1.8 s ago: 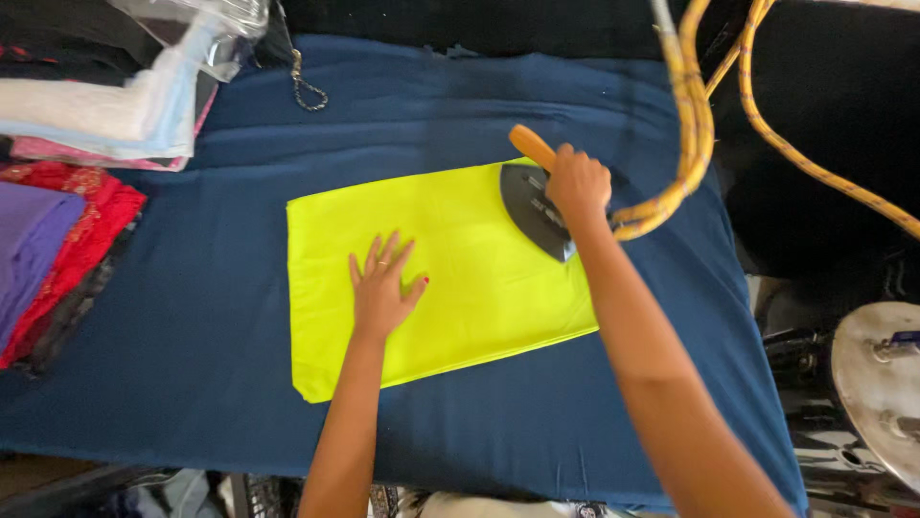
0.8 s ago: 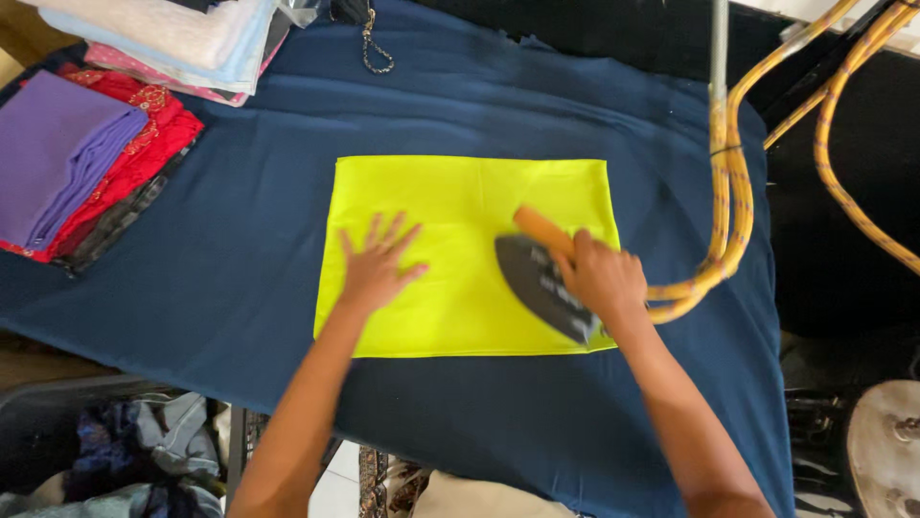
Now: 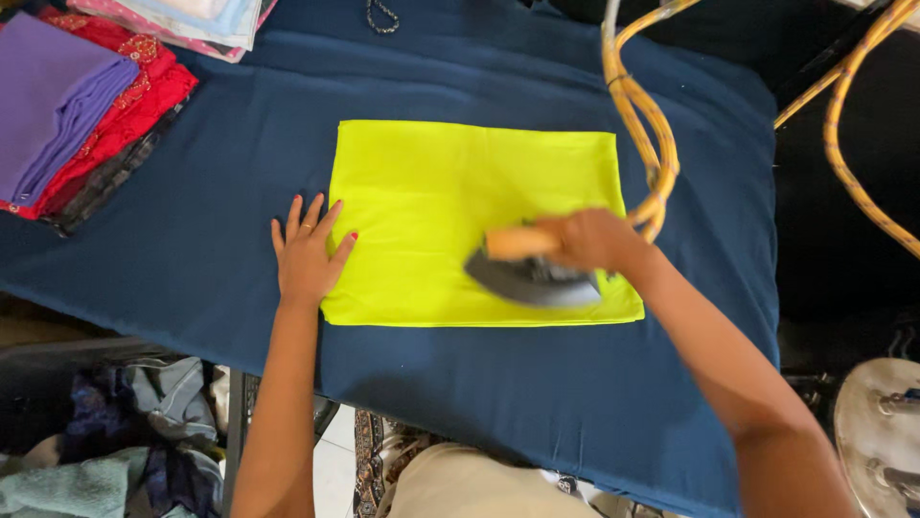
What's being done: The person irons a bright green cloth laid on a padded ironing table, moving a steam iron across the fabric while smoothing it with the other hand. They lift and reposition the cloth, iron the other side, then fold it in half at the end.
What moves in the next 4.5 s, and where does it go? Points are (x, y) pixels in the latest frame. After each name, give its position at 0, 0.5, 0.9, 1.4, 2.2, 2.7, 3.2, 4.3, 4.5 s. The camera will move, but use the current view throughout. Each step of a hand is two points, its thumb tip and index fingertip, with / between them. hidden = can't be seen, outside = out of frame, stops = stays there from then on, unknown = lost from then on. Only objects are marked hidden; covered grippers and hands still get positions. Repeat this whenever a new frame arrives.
steam iron with wooden handle: (539, 269) (588, 245) (612, 181) (603, 318) (524, 192) (493, 277) (453, 137) (412, 199) (384, 144)
left hand: (355, 235)/(339, 202) (351, 237)/(339, 208) (350, 238)/(339, 210) (353, 240)/(341, 212) (341, 222)/(347, 197) (341, 233)/(345, 207) (339, 230)/(341, 197) (331, 223)/(329, 193) (318, 217)/(318, 188)
right hand: (548, 255)/(539, 229) (608, 216)/(626, 206) (626, 151)/(640, 139) (632, 312)/(626, 284) (531, 169)/(528, 146) (513, 249)/(521, 244) (468, 99)/(470, 84) (433, 163)/(432, 148) (389, 96)/(389, 88)

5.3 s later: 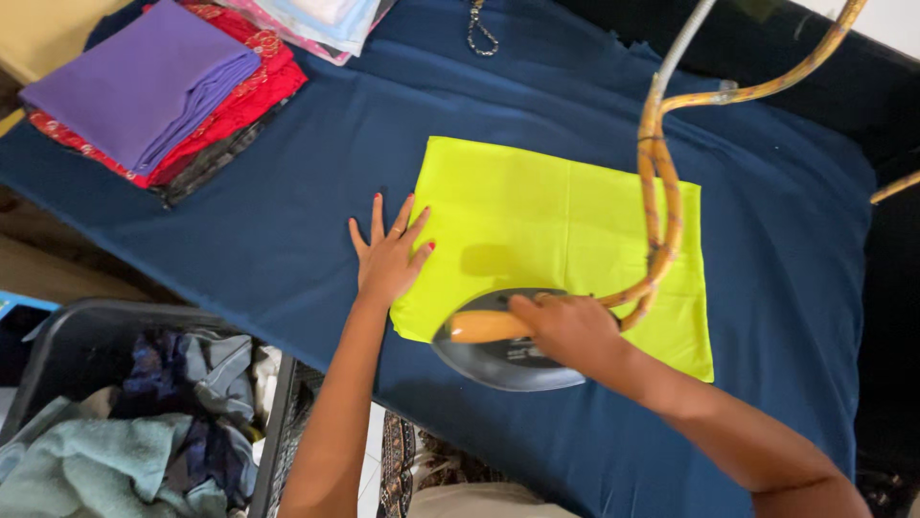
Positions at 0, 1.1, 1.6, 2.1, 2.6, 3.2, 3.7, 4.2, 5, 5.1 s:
steam iron with wooden handle: (510, 338) (631, 342) (658, 279) (692, 240) (702, 373) (757, 246) (770, 247) stops
bright green cloth: (558, 259) (558, 259) (558, 259) (558, 259) (558, 259) (558, 259) (558, 259) (547, 258) (488, 240) (490, 242)
left hand: (432, 246)/(428, 209) (437, 275)/(443, 245) (425, 259)/(430, 239) (421, 252)/(430, 235) (421, 252)/(431, 234) (417, 250)/(427, 232) (577, 321)/(573, 284) (693, 341)/(698, 334) (436, 296)/(429, 284) (424, 296)/(416, 285)
right hand: (532, 319)/(522, 305) (654, 330)/(644, 302) (692, 253)/(698, 246) (719, 216)/(724, 205) (738, 355)/(742, 345) (792, 213)/(812, 202) (689, 291)/(706, 270) (669, 224)/(680, 231) (448, 159)/(471, 123) (433, 165)/(455, 128)

